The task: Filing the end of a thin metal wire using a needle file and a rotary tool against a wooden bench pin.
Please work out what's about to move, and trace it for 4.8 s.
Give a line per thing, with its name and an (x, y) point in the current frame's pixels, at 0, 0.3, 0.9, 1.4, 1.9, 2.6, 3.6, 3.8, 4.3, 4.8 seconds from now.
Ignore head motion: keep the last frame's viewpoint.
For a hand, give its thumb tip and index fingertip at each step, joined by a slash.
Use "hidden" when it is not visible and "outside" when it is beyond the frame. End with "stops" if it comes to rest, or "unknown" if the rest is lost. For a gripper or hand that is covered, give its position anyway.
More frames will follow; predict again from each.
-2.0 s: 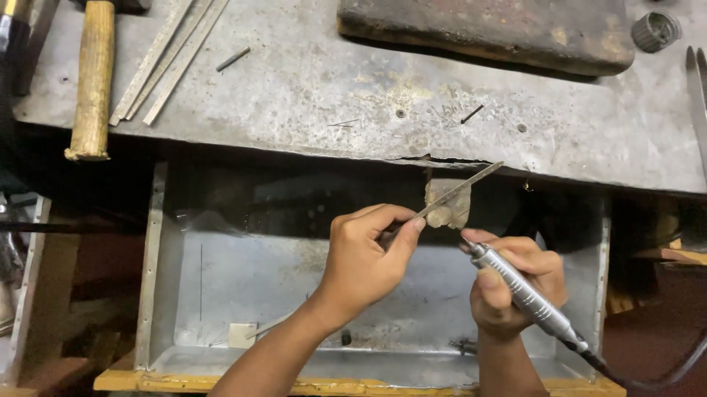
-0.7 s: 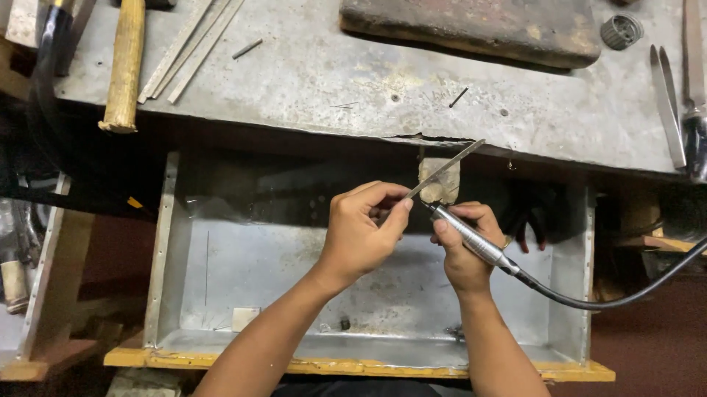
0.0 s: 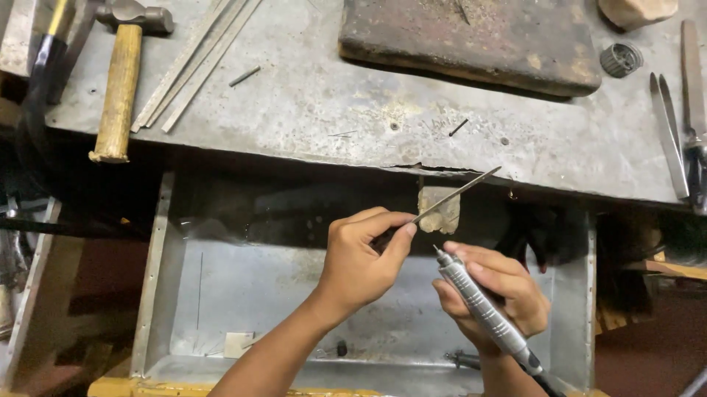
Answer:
silver rotary tool handpiece: (486, 309) (472, 284) (462, 277) stops
right hand: (435, 286)/(470, 272) (429, 246)/(459, 242) (422, 243)/(453, 240) (422, 241)/(452, 237) (424, 241)/(454, 240) (418, 236)/(451, 241) (429, 233)/(457, 242) (423, 235)/(456, 242) stops

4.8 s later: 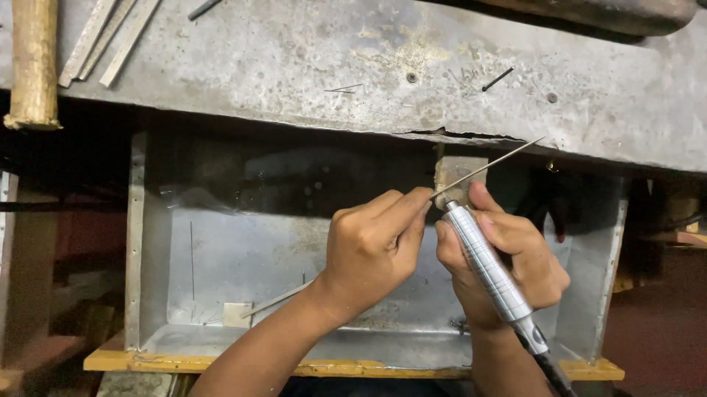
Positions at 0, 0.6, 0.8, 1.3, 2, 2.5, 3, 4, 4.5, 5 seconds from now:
thin flat metal strip: (434, 195) (433, 194) (426, 197) (455, 180) (457, 182) (455, 184) (457, 183) (463, 178) (462, 177) (470, 175)
right hand: (437, 222)/(480, 231) (448, 231)/(489, 232) (449, 231)/(490, 233) (449, 236)/(486, 231) (440, 223)/(481, 232) (445, 217)/(482, 233) (434, 222)/(475, 229) (439, 216)/(478, 227) (444, 216)/(481, 229) (450, 213)/(482, 233)

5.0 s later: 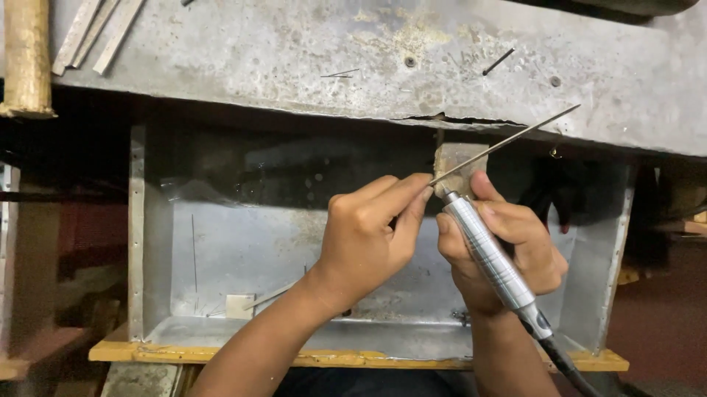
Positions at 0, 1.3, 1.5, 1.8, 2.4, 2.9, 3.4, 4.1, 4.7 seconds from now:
thin flat metal strip: (470, 161) (479, 153) (479, 152) (478, 152) (480, 153) (492, 146) (490, 146) (490, 145) (496, 145)
right hand: (449, 201)/(481, 220) (435, 206)/(478, 217) (447, 208)/(482, 219) (441, 210)/(479, 218) (449, 204)/(481, 222) (444, 207)/(482, 218) (440, 209)/(480, 219) (436, 210)/(479, 220) (443, 210)/(484, 220)

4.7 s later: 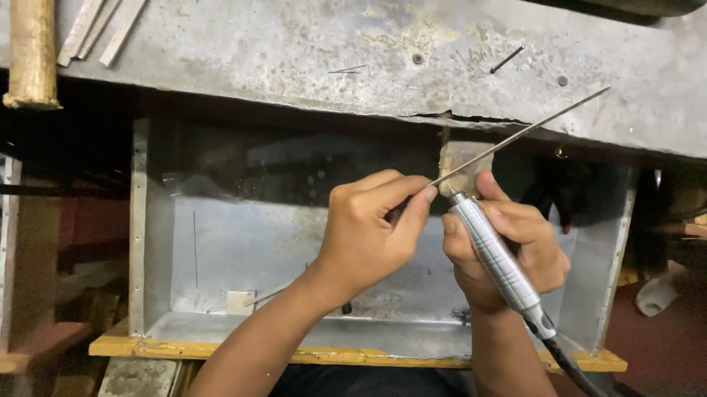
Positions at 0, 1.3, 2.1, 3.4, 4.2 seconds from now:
thin flat metal strip: (504, 143) (508, 142) (508, 140) (357, 160) (404, 186)
silver rotary tool handpiece: (499, 261) (490, 254) (488, 255) (505, 267) (569, 258)
left hand: (429, 192)/(436, 194) (425, 189)/(434, 195) (423, 189)/(432, 198) (413, 194)/(407, 200) (428, 194)/(423, 181)
right hand: (449, 208)/(489, 219) (437, 208)/(483, 217) (435, 209)/(479, 218) (452, 227)/(443, 234) (515, 217)/(505, 226)

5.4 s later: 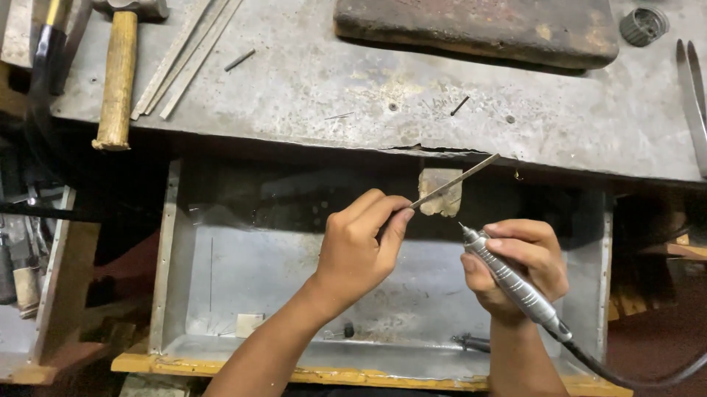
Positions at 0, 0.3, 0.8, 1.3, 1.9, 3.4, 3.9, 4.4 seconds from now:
silver rotary tool handpiece: (515, 283) (498, 270) (470, 264) (465, 262) (467, 264) (466, 260) (469, 265) (465, 262)
right hand: (462, 259)/(492, 247) (447, 235)/(481, 223) (428, 234)/(459, 224) (424, 227)/(458, 226) (426, 220)/(457, 225) (422, 224)/(457, 228) (434, 223)/(463, 232) (427, 225)/(457, 228)

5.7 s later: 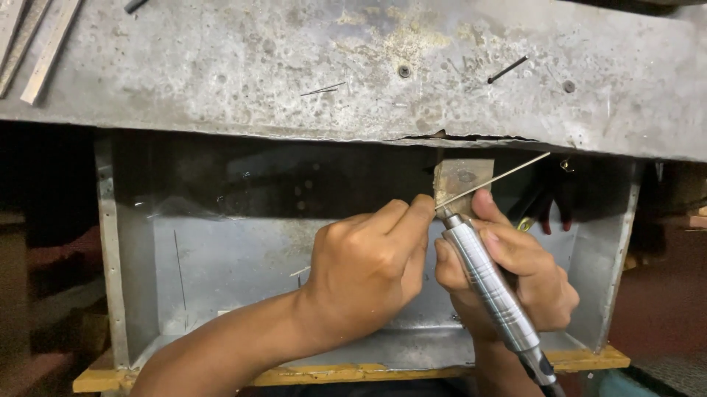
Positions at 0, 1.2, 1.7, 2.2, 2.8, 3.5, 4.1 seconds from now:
thin flat metal strip: (431, 211) (414, 217) (414, 217) (414, 217) (403, 223) (395, 225) (397, 229)
left hand: (412, 226)/(427, 209) (396, 237)/(420, 204) (399, 239)/(421, 205) (395, 235)/(422, 202) (422, 224)/(428, 206) (411, 223)/(407, 237) (403, 229)/(411, 243)
right hand: (437, 237)/(486, 244) (432, 240)/(482, 247) (450, 222)/(488, 247) (438, 221)/(485, 241) (442, 263)/(488, 248) (440, 250)/(484, 247) (428, 244)/(479, 246)

